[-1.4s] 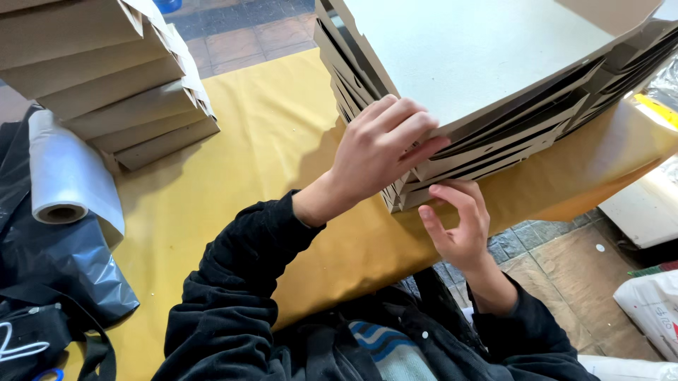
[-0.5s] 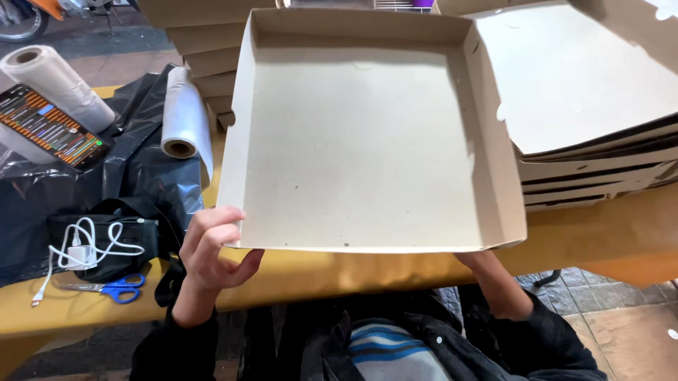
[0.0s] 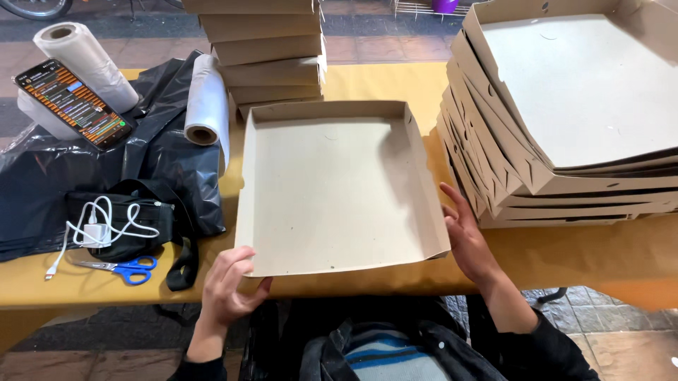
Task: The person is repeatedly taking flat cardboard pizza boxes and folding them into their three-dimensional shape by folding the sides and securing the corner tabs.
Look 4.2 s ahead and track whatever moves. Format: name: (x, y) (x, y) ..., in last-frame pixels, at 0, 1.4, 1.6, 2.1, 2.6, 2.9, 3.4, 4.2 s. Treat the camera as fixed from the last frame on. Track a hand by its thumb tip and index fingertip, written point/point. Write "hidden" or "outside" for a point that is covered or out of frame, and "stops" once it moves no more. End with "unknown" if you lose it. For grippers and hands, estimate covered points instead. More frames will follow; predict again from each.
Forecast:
shallow cardboard pizza box tray: (337, 190) (344, 190) (344, 190) (348, 191) (353, 194) (347, 196) (345, 179) (354, 175)
left hand: (269, 276)/(250, 271) (406, 248)/(407, 243) (404, 246)/(412, 237) (396, 248)/(397, 239) (301, 251)/(299, 240) (290, 281)/(292, 258) (334, 260)/(328, 253) (367, 245)/(361, 248)
right hand: (454, 212)/(442, 185) (413, 248)/(415, 241) (414, 250)/(418, 244) (425, 240)/(433, 246) (431, 241)/(428, 229) (433, 241)/(431, 234) (407, 232)/(406, 211) (375, 268)/(371, 256)

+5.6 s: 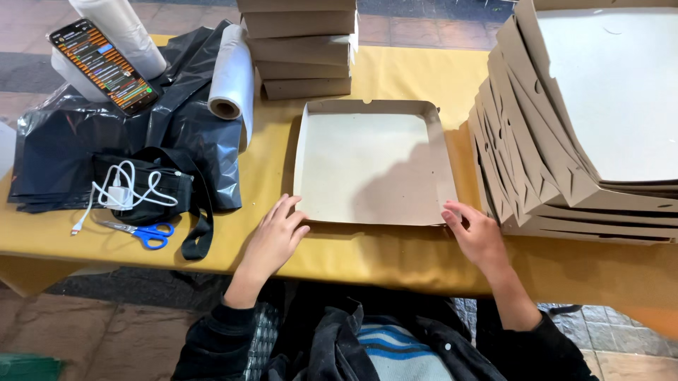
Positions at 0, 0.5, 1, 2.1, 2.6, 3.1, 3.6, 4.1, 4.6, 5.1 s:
shallow cardboard pizza box tray: (372, 165) (369, 169) (374, 175) (368, 181) (368, 178) (367, 176) (379, 171) (387, 181) (391, 194) (391, 192)
left hand: (307, 227)/(303, 221) (304, 236)/(322, 235) (334, 250)/(344, 249) (339, 257)/(351, 250) (344, 253)/(338, 255) (338, 249)/(336, 242) (311, 224)/(305, 213) (329, 243)/(320, 239) (325, 253)/(329, 253) (333, 242)/(339, 242)
right hand: (445, 211)/(445, 207) (427, 203)/(438, 187) (374, 258)/(371, 243) (371, 263)/(363, 263) (373, 258)/(368, 258) (396, 253)/(391, 256) (462, 220)/(452, 223) (380, 249)/(378, 243) (378, 256)/(376, 257) (376, 255)/(372, 254)

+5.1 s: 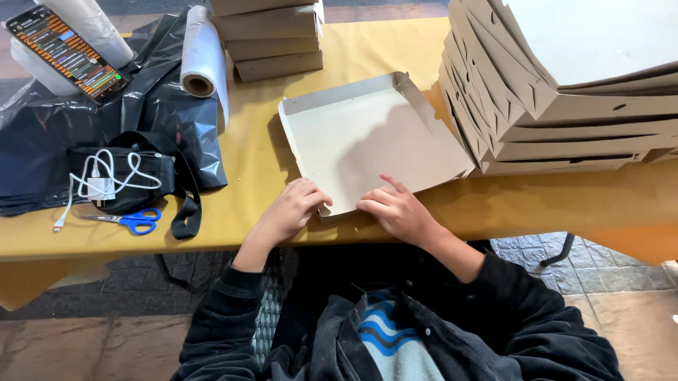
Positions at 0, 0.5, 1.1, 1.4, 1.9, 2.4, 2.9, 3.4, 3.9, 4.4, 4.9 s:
shallow cardboard pizza box tray: (371, 145) (365, 147) (355, 143) stops
left hand: (322, 205)/(328, 204) (316, 199)/(317, 193) (315, 199)/(308, 191) (334, 206)/(329, 201) (369, 187)/(368, 187) (372, 183)/(369, 182) (370, 185)/(368, 183) (369, 187)/(367, 188) (372, 191)/(366, 195) (366, 191)/(364, 188) (368, 187)/(366, 182)
right hand: (365, 208)/(361, 208) (352, 215)/(344, 218) (375, 212)/(367, 217) (372, 215)/(362, 220) (359, 226)/(350, 224) (351, 223)/(349, 224) (352, 225)/(344, 222) (348, 230)/(339, 225) (336, 232)/(336, 230) (339, 227)/(338, 224) (337, 228)/(339, 225)

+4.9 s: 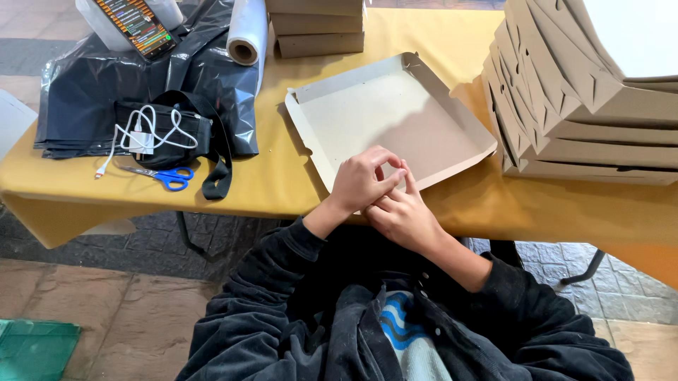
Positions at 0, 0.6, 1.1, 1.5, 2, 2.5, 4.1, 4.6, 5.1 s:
shallow cardboard pizza box tray: (634, 32) (634, 32) (634, 32) (634, 32) (634, 32) (634, 32) outside outside outside
left hand: (401, 173)/(399, 168) (396, 171)/(393, 172) (397, 172)/(397, 169) (398, 169)/(399, 172) (394, 175)/(397, 174) (389, 185)/(396, 174) (583, 129)/(578, 129) (676, 58)/(675, 27) (598, 43)/(587, 39)
right hand: (365, 209)/(367, 207) (366, 217)/(363, 216) (369, 217)/(366, 218) (371, 217)/(371, 219) (368, 238)/(390, 233) (370, 240)/(387, 236) outside unknown

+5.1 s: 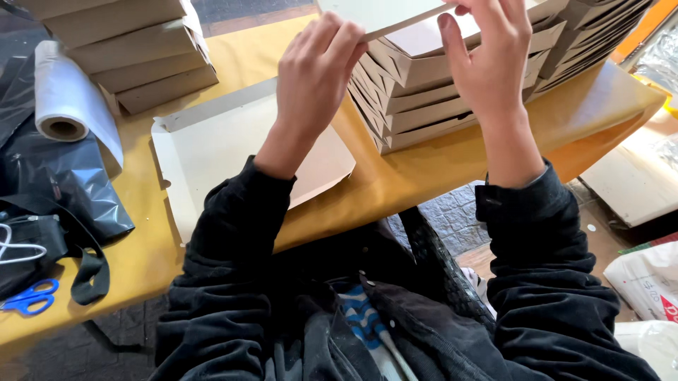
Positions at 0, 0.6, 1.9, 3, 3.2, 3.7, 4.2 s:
shallow cardboard pizza box tray: (392, 11) (229, 69) (249, 158) (253, 158) (252, 157) (251, 158) (247, 162)
left hand: (363, 38)/(353, 38) (183, 158)/(175, 161) (312, 203)/(308, 186) (344, 172)/(344, 172) (344, 171)/(342, 172) (309, 197)/(304, 196) (209, 218)/(213, 214)
right hand: (449, 9)/(447, 4) (367, 54)/(367, 50) (346, 171)/(343, 168) (347, 172)/(346, 160) (350, 169)/(349, 158) (360, 168)/(353, 158) (362, 160)/(344, 160)

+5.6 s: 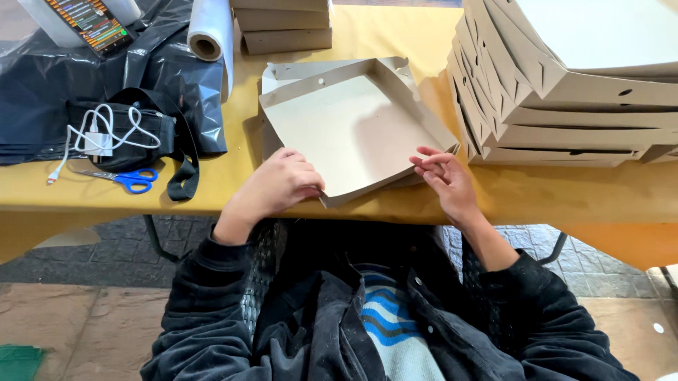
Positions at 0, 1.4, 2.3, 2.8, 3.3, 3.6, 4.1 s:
shallow cardboard pizza box tray: (355, 127) (350, 120) (352, 130) (352, 127) (370, 126) stops
left hand: (323, 194)/(317, 188) (377, 181)/(368, 183) (322, 205)/(329, 195) (290, 207)/(304, 192) (330, 194)/(332, 197) (338, 195)/(344, 198) (331, 178)/(329, 173)
right hand: (425, 174)/(423, 165) (399, 193)/(403, 190) (448, 170)/(449, 162) (444, 171)/(443, 156) (431, 175)/(433, 154) (407, 188)/(403, 170) (414, 176)/(409, 179)

